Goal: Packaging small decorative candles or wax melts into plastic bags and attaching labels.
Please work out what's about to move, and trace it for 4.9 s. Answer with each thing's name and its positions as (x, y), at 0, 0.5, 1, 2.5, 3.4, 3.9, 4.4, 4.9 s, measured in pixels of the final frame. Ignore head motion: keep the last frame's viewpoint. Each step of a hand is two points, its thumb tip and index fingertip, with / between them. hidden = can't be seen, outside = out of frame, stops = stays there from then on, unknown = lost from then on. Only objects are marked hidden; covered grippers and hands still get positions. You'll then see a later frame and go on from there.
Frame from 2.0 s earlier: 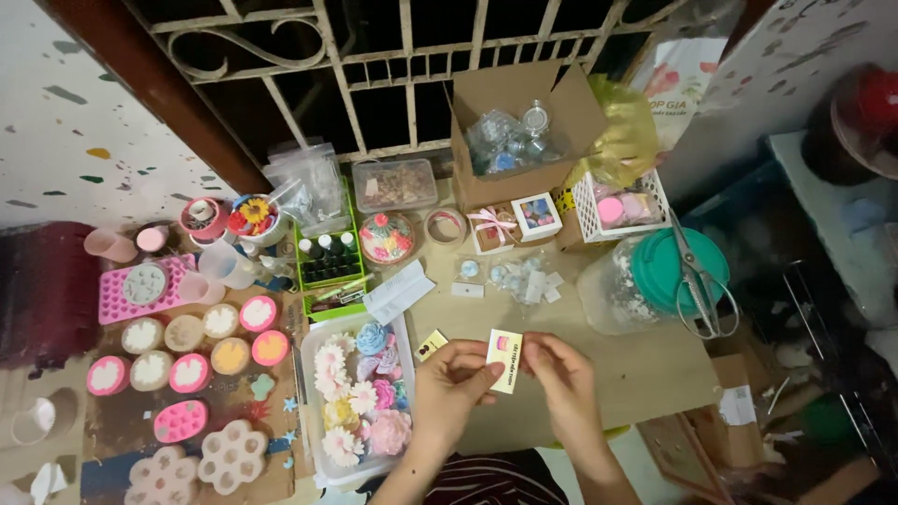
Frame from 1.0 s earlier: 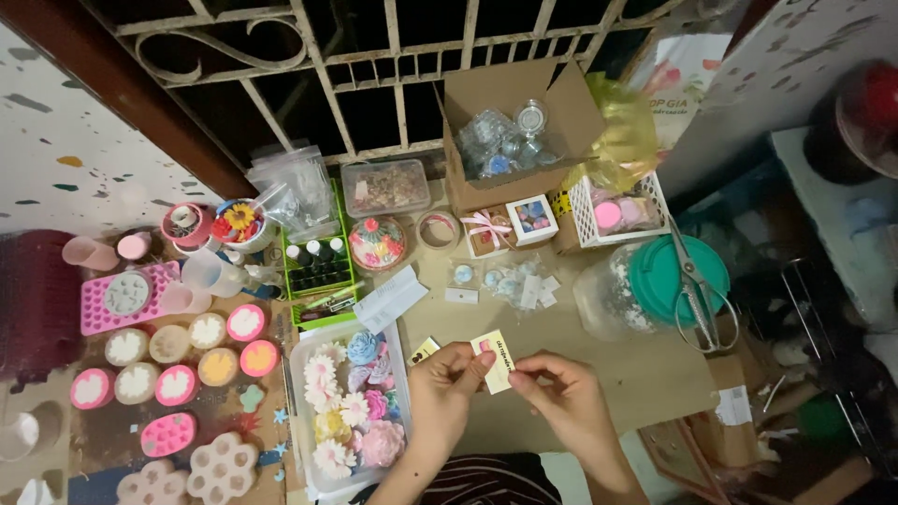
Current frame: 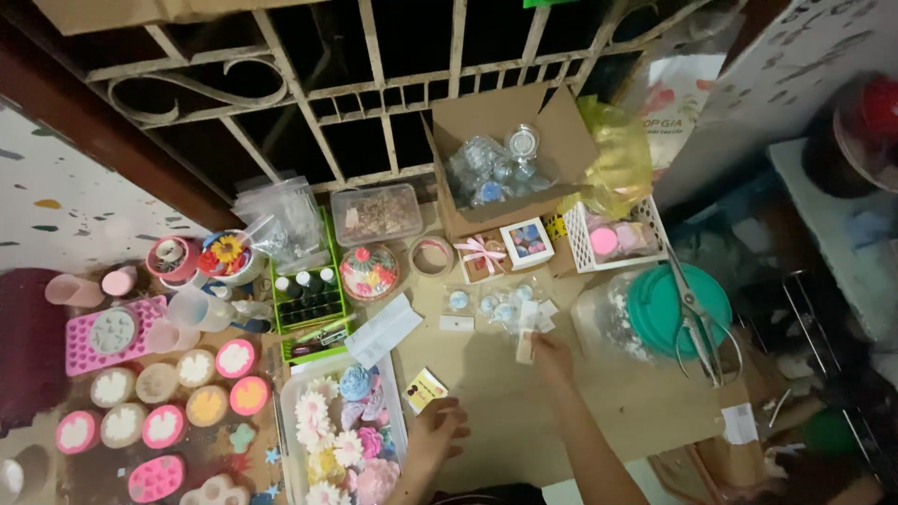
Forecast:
cream label card: (525, 346) (509, 333) (534, 430) (492, 434) (402, 423) (265, 444) (220, 468) (186, 494)
clear bag with blue candle: (530, 314) (524, 306) (485, 388) (433, 435) (359, 436) (225, 481) outside outside
light green pen: (323, 330) (323, 330) (323, 330) (323, 330) (323, 330) (323, 330) (343, 311) (355, 318)
left hand: (458, 411)/(453, 401) (469, 403)/(493, 409) (468, 383)/(474, 371) (443, 442)/(432, 413) (392, 450)/(375, 427) (261, 472)/(247, 465) (217, 490)/(196, 489) outside
right hand: (532, 334)/(528, 338) (512, 319)/(516, 319) (548, 412)/(539, 403) (507, 414)/(503, 404) (408, 408)/(406, 405) (362, 332)/(359, 326) (358, 331)/(330, 327) (404, 370)/(405, 366)

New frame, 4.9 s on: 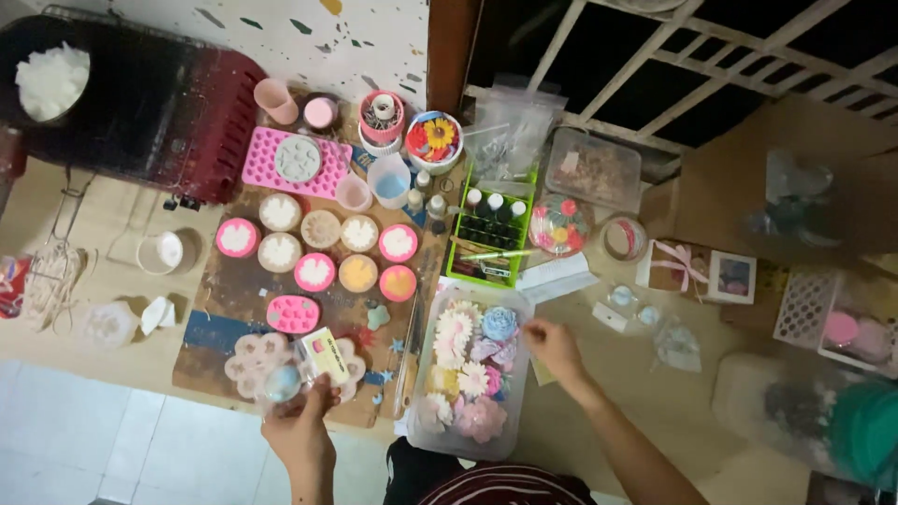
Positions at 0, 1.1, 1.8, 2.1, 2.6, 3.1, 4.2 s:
cream label card: (326, 356) (297, 390) (325, 349) (324, 345) (325, 342) (314, 339) (226, 382)
clear bag with blue candle: (283, 382) (256, 419) (285, 373) (283, 369) (285, 364) (276, 362) (189, 427)
light green pen: (498, 254) (497, 252) (562, 284) (550, 269) (501, 240) (524, 257) (495, 249)
left hand: (320, 377)/(305, 372) (297, 412)/(274, 408) (321, 373)/(316, 373) (319, 366)/(307, 365) (322, 361)/(304, 357) (312, 356)/(292, 355) (231, 404)/(201, 403)
right hand: (527, 328)/(528, 324) (527, 244)/(529, 245) (603, 295)/(593, 291) (586, 274)/(578, 272) (516, 247)/(520, 243) (560, 253)/(552, 259) (498, 266)/(534, 234)

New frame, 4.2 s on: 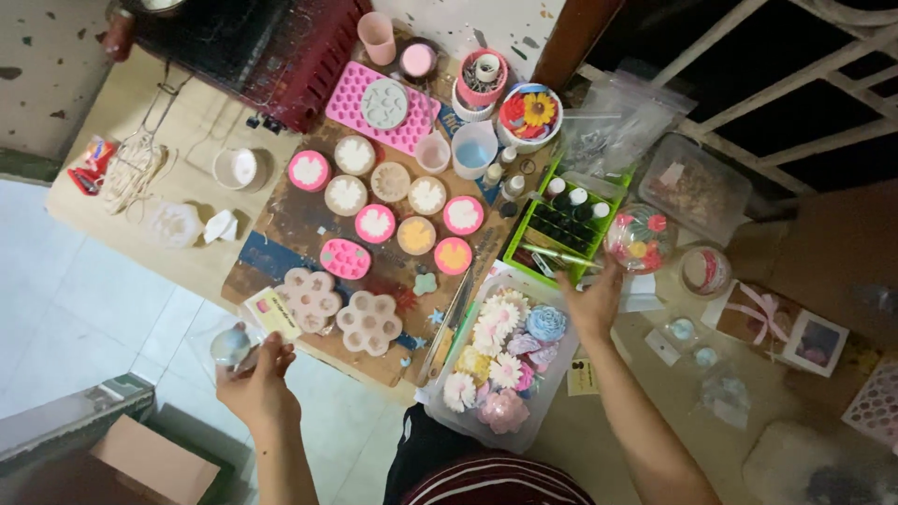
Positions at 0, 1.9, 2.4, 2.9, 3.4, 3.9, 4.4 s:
cream label card: (272, 314) hidden hidden (447, 461) outside outside outside
clear bag with blue candle: (232, 346) hidden hidden (383, 466) outside outside outside
small red stapler: (84, 181) (84, 181) (329, 359) (605, 449) outside outside outside
right hand: (558, 274)/(607, 252) (350, 382)/(353, 361) (350, 417)/(351, 407) outside outside outside outside

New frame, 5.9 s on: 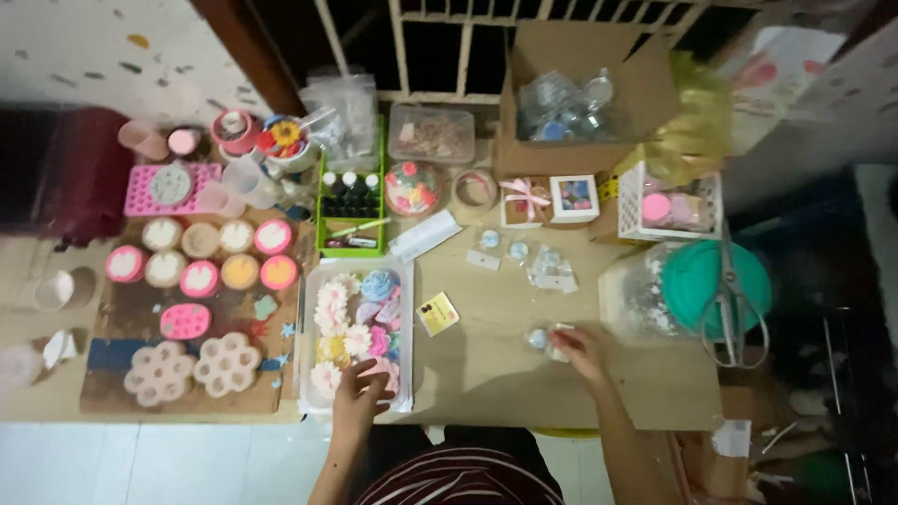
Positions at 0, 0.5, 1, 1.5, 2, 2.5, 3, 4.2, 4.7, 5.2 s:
small red stapler: (558, 338) (531, 332) (503, 325) stops
yellow label card: (438, 313) (438, 313) (430, 313) (428, 322) (455, 321) (539, 392) (533, 468) (555, 481) (547, 466) (531, 455)
left hand: (382, 378)/(374, 363) (348, 395)/(344, 383) (356, 408)/(351, 393) (377, 396)/(374, 380) (438, 350)/(419, 319) (518, 380)/(498, 377) (520, 427)/(547, 410) (537, 432)/(539, 418) (526, 420)/(526, 415) (535, 428)/(536, 422)
right hand: (553, 339)/(557, 335) (468, 322)/(476, 301) (439, 320)/(450, 303) (446, 316)/(447, 313) (484, 321)/(489, 319) (521, 401)/(566, 350) (540, 470)/(526, 424) (555, 452)/(567, 433) (554, 453)/(571, 423) (546, 442)/(556, 430)

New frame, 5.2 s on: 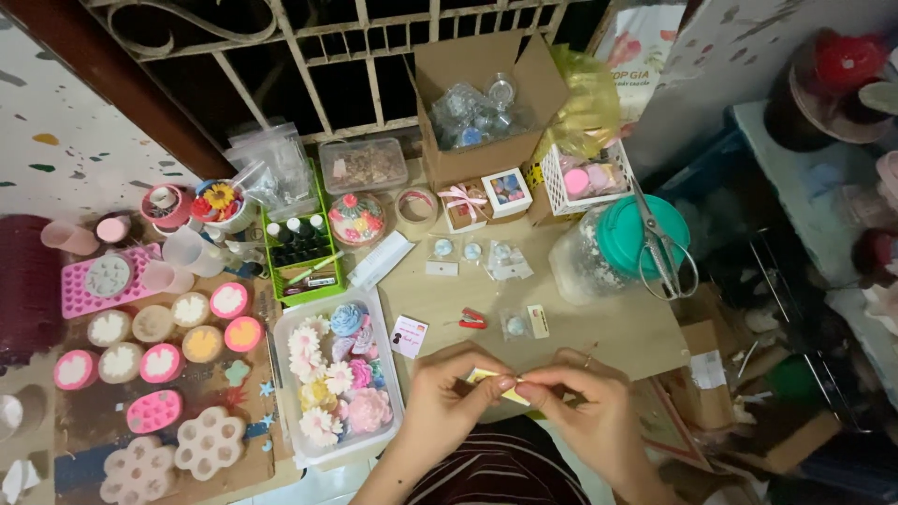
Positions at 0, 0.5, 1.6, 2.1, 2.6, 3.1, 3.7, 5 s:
small red stapler: (473, 320) (473, 320) hidden hidden hidden hidden hidden (502, 319)
yellow label card: (498, 383) hidden (488, 315) (506, 321) (488, 325) (487, 324) (498, 311) (461, 314)
clear bag with blue candle: (508, 262) (508, 262) (457, 335) (446, 336) (446, 341) (447, 343) (456, 324) (422, 315)
left hand: (508, 378)/(508, 373) (484, 374)/(486, 370) (431, 308)/(463, 288) (449, 329)/(441, 315) (458, 332)/(450, 316) (460, 333)/(451, 321) (463, 372)/(454, 307) (449, 338)/(435, 310)
right hand: (522, 389)/(527, 376) (490, 381)/(499, 371) (497, 310)/(498, 311) (518, 319)/(514, 313) (500, 327)/(500, 318) (498, 324)/(498, 318) (510, 313)/(505, 309) (503, 333)/(486, 306)

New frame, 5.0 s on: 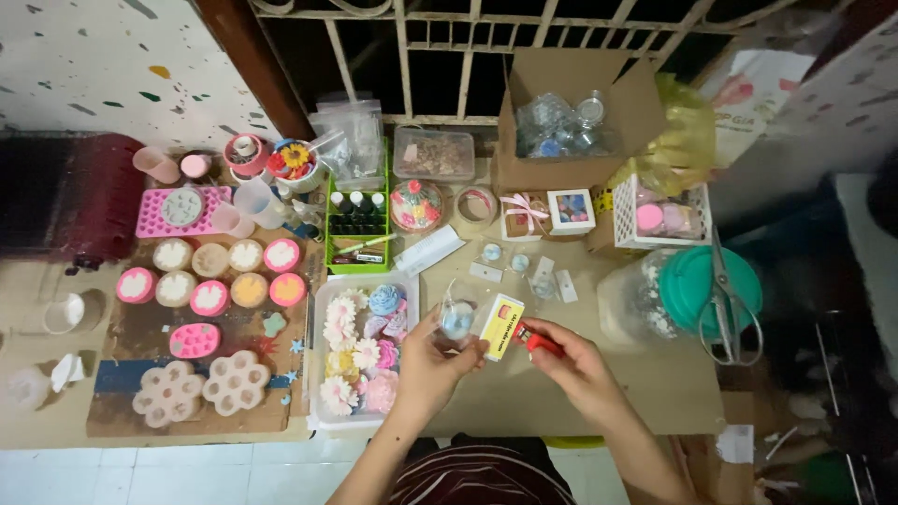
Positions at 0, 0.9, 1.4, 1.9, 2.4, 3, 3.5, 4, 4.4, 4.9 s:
small red stapler: (537, 341) (529, 374) (500, 367) (495, 373) (490, 380) (490, 380) (490, 380) (490, 380) (490, 380) hidden
yellow label card: (501, 327) (528, 369) (470, 345) (544, 356) (601, 363) stops
clear bag with blue candle: (459, 317) (489, 353) (434, 335) (519, 338) (577, 358) stops
pale pink label card: (437, 325) (437, 325) (437, 325) (437, 325) (437, 325) (435, 317) (502, 364) (551, 371) (569, 414) (570, 416)
left hand: (482, 347)/(474, 315) (500, 382)/(502, 342) (453, 359)/(442, 336) (502, 376)/(475, 350) (395, 351)/(391, 339) (396, 363)/(393, 353) (484, 366)/(485, 365) (518, 377)/(521, 360) (534, 408)/(540, 380) (534, 408)/(539, 397)
right hand: (536, 355)/(524, 323) (526, 382)/(519, 365) (496, 369)/(495, 352) (549, 343)/(544, 336) (521, 328)/(519, 320) (444, 327)/(447, 321) (502, 347)/(506, 319) (532, 385)/(557, 345) (541, 421)/(560, 377) (549, 419)/(561, 399)

